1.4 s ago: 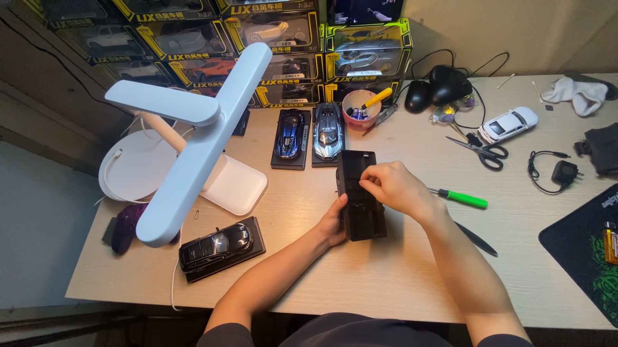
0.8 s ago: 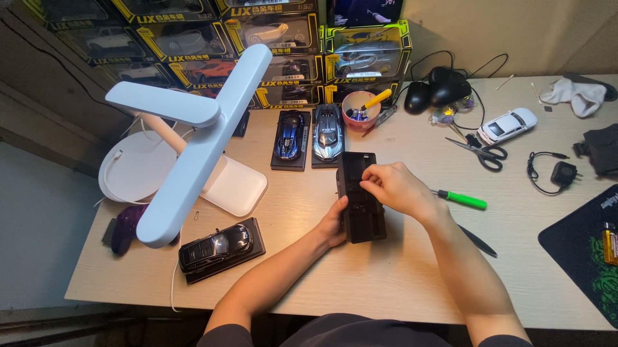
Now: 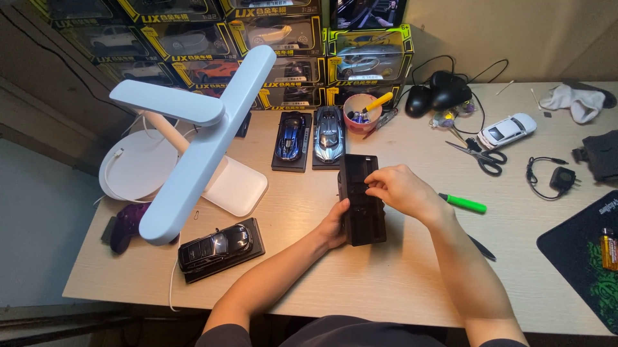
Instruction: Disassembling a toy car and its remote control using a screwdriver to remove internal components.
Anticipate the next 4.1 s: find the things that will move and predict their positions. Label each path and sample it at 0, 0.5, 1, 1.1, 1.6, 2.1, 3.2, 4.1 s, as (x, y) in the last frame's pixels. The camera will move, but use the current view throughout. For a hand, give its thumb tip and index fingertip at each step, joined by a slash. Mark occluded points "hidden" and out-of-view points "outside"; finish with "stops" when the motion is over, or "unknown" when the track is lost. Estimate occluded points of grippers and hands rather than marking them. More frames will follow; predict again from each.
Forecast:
right hand: (370, 188)/(370, 186) (369, 189)/(369, 184) (369, 183)/(381, 195) (370, 183)/(378, 193) (369, 190)/(374, 190) (371, 192)/(372, 187) (370, 185)/(377, 194) (366, 188)/(375, 186)

